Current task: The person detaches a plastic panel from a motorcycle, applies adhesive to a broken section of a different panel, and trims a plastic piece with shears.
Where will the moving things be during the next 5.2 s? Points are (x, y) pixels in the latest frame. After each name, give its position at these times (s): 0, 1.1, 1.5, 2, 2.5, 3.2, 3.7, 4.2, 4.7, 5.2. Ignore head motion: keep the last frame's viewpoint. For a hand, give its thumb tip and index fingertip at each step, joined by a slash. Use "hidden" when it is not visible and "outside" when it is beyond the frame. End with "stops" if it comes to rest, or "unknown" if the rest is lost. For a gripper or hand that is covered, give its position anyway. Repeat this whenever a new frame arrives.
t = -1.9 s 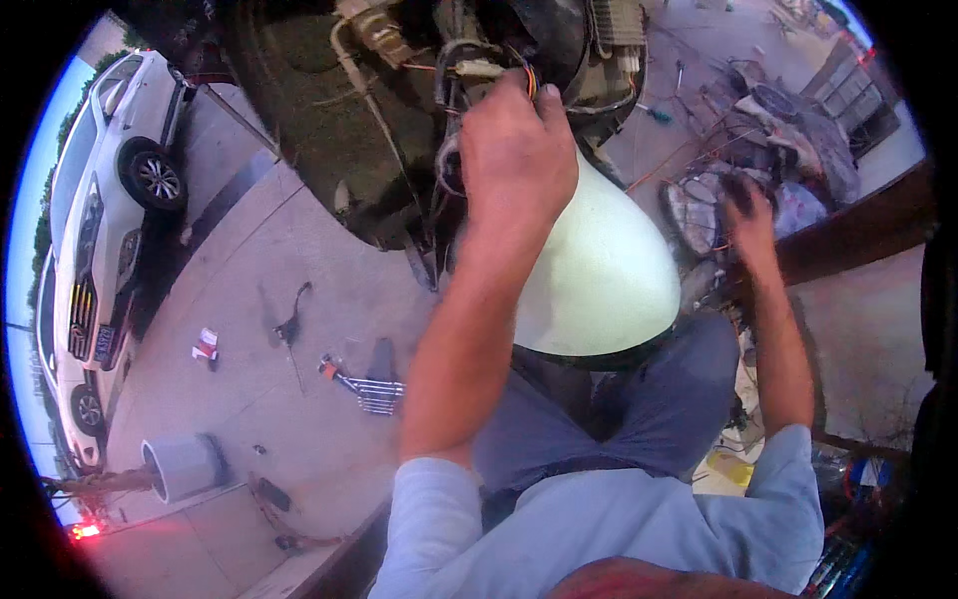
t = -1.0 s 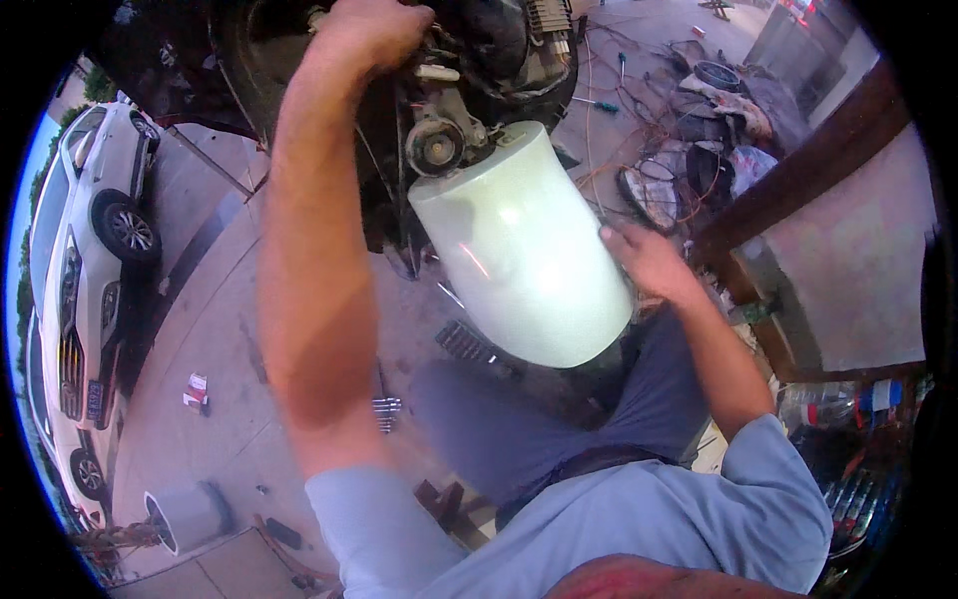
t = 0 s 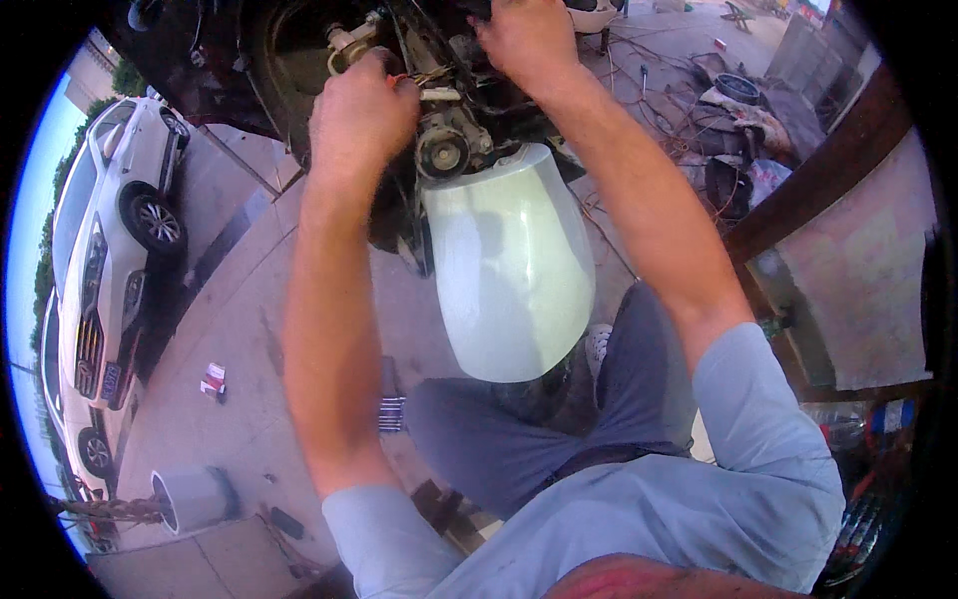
wiring harness with gray sleeve: (434, 63) (424, 61) (434, 61) (421, 67) (417, 68) (420, 82) (425, 85) (442, 100) (416, 91) (424, 90)
left hand: (405, 80)/(382, 70) (416, 39)/(405, 9) (439, 33)/(402, 13) (406, 68)/(388, 57) (403, 26)/(336, 14) (387, 46)/(362, 20) (389, 49)/(361, 29) (418, 52)/(390, 28) (328, 3)/outside outside
right hand: (484, 18)/outside (423, 34)/(448, 6) (428, 29)/(425, 19) (439, 52)/(453, 51) (428, 50)/outside outside outside outside outside (409, 2)/outside

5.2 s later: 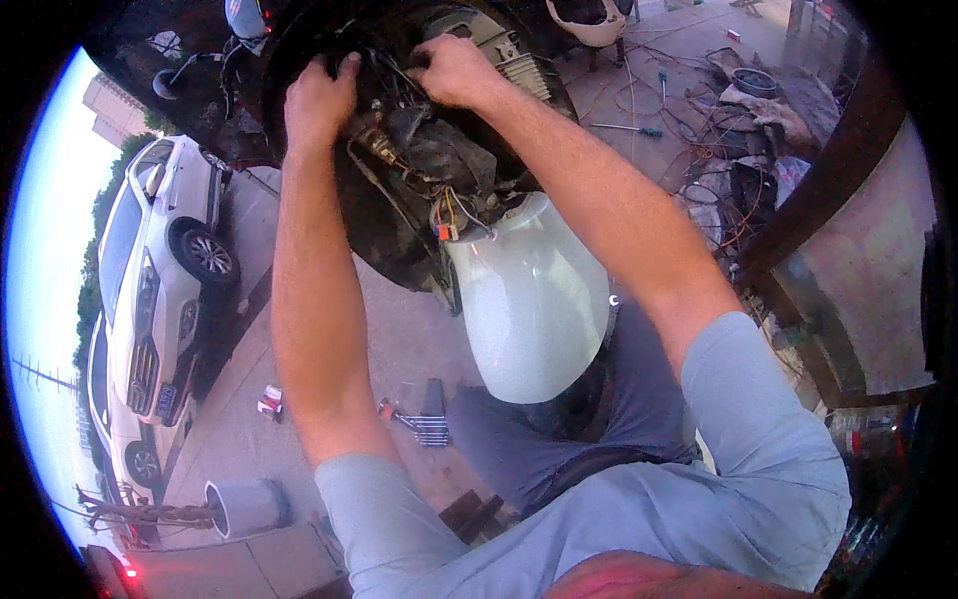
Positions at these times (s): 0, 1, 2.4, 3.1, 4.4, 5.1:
pale green scooter front fender: (530, 301) (530, 301) (539, 305) (550, 286) (515, 312) (556, 276)
wiring harness with gray sleeve: (443, 153) (418, 162) (471, 144) stops
left hand: (357, 59)/(323, 57) (395, 130)/(340, 103) (400, 272)/(388, 267) (576, 363)/(542, 338) (451, 373)/(457, 360) (562, 383)/(545, 360)
right hand: (415, 73)/(421, 63) (426, 136)/(441, 110) (551, 234)/(556, 198) (599, 248)/(595, 233) (612, 273)/(599, 267) (628, 222)/(629, 217)

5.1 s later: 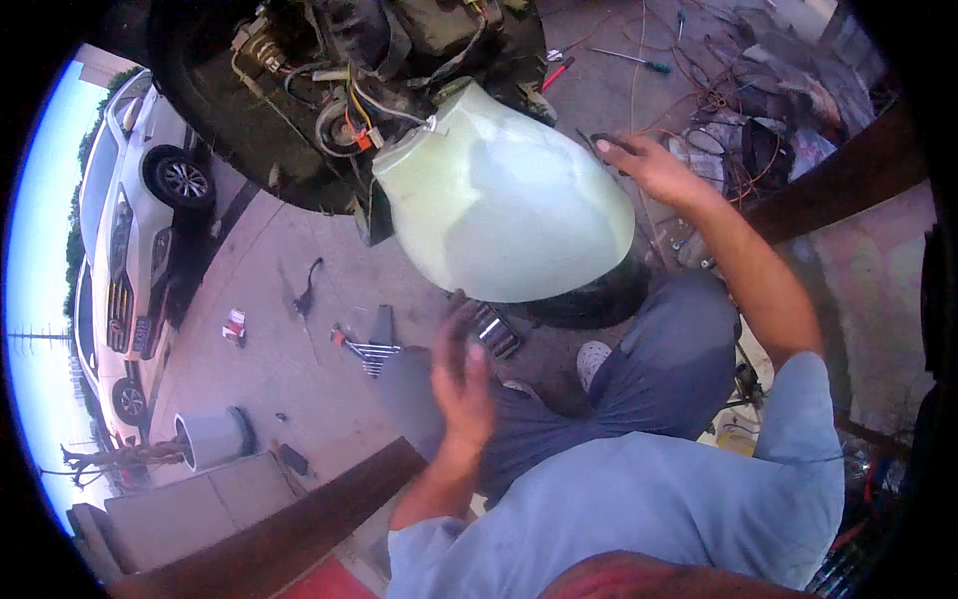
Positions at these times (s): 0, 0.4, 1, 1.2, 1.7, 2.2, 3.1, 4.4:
pale green scooter front fender: (503, 202) (498, 207) (465, 229) (467, 231) (500, 204) (500, 205) (465, 232) (465, 234)
left hand: (475, 343)/(466, 307) (398, 340)/(393, 313) (368, 321)/(368, 308) (392, 320)/(397, 307) (529, 376)/(528, 340) (428, 349)/(416, 322) (403, 308)/(383, 288) (403, 304)/(385, 280)
right hand: (599, 145)/(606, 142) (596, 205)/(597, 189) (612, 188)/(600, 187) (614, 180)/(607, 174) (615, 147)/(620, 138) (603, 195)/(602, 189) (441, 103)/(432, 86) (438, 108)/(433, 95)

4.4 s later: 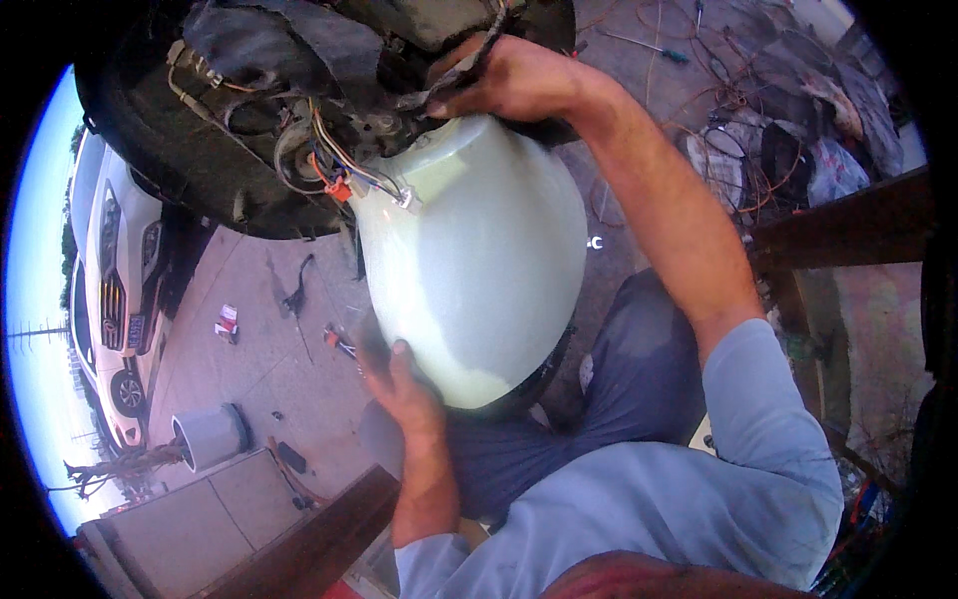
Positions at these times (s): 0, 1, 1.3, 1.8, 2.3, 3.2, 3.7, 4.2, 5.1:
pale green scooter front fender: (469, 262) (469, 257) (466, 255) (493, 248) (511, 233) (511, 233) (467, 256) (504, 246) (509, 232)
left hand: (399, 345)/(377, 314) (380, 330)/(374, 308) (364, 311)/(380, 300) (493, 402)/(445, 345) (500, 388)/(512, 370) (327, 403)/(320, 380) (404, 356)/(382, 321) (533, 411)/(535, 391) (396, 392)/(411, 377)
right hand: (436, 115)/(430, 96) (445, 104)/(428, 90) (457, 77)/(440, 74) (539, 41)/(540, 41) (594, 99)/(597, 107) (537, 111)/(542, 71) (540, 125)/(541, 105) (677, 144)/(674, 112) (587, 226)/(612, 168)

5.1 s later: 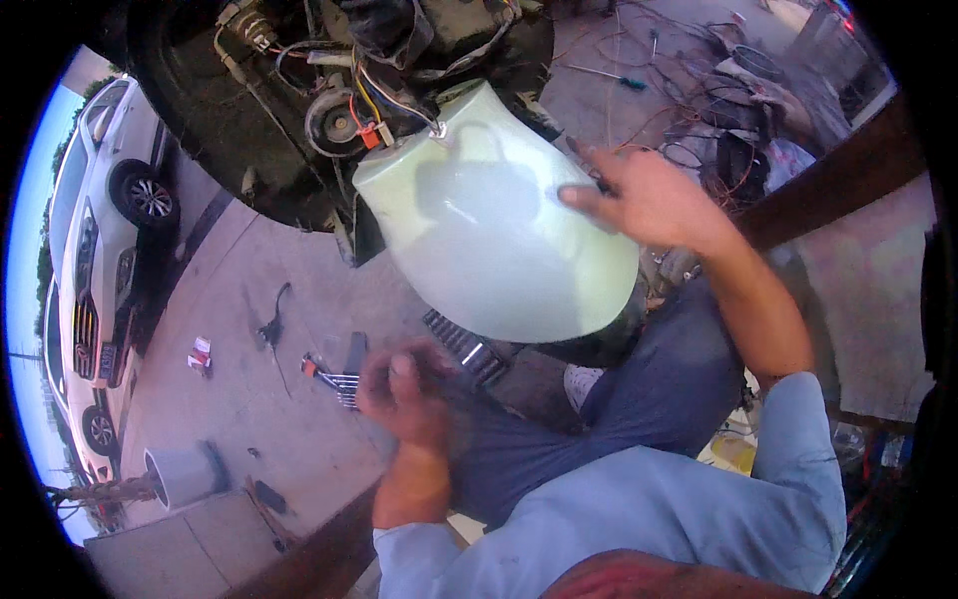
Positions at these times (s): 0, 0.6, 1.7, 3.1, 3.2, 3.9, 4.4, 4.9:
pale green scooter front fender: (497, 222) (509, 245) stops
left hand: (399, 360)/(413, 349) (337, 353)/(332, 329) (329, 356)/(324, 341) (397, 378)/(380, 392) (378, 357)/(363, 363) (414, 252)/(396, 259) outside (493, 49)/(481, 59)
right hand: (571, 197)/(586, 156) (550, 154)/(544, 127) (670, 103)/(678, 90) (561, 196)/(593, 198) (560, 191)/(597, 199) (754, 147)/(758, 160) (716, 56)/(714, 69) outside

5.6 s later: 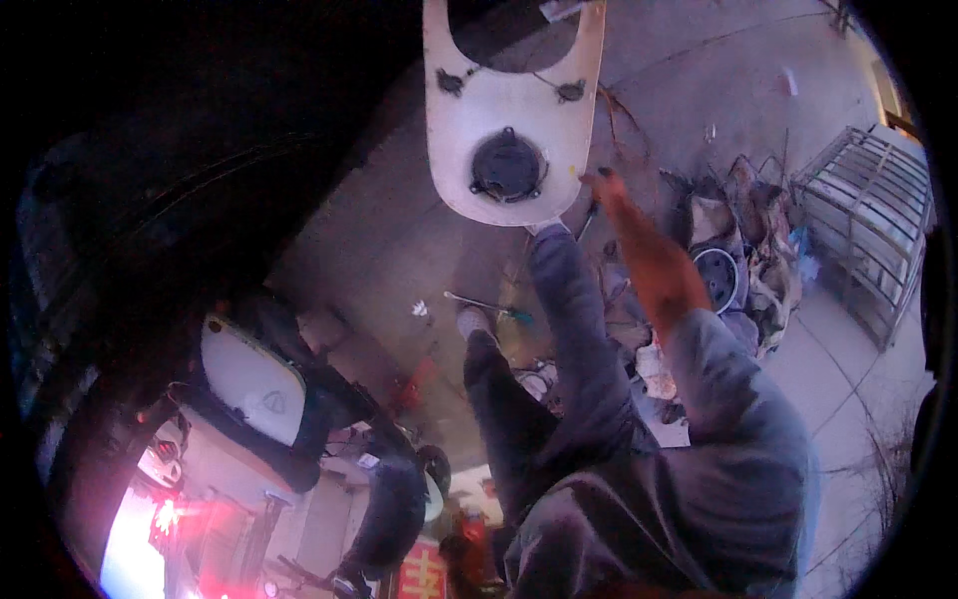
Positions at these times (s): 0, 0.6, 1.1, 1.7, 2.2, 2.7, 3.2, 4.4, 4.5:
white scooter fairing panel with headlight: (509, 120) (489, 155) (373, 235) (250, 336) (300, 384) (237, 482) (208, 434) (247, 466) (263, 481)
left hand: (462, 512)/(458, 508) (420, 489)/(422, 480) (219, 512)/(219, 452) outside/(242, 564) outside outside outside (245, 597)/(254, 592) (252, 596)/(261, 589)
right hand: (584, 180)/(596, 169) (591, 207)/(590, 189) (563, 355)/(554, 310) (271, 271)/(274, 224) (223, 269)/(236, 257) (189, 382)/(204, 370) (99, 354)/(108, 341) (131, 458)/(143, 456) (136, 470)/(149, 466)

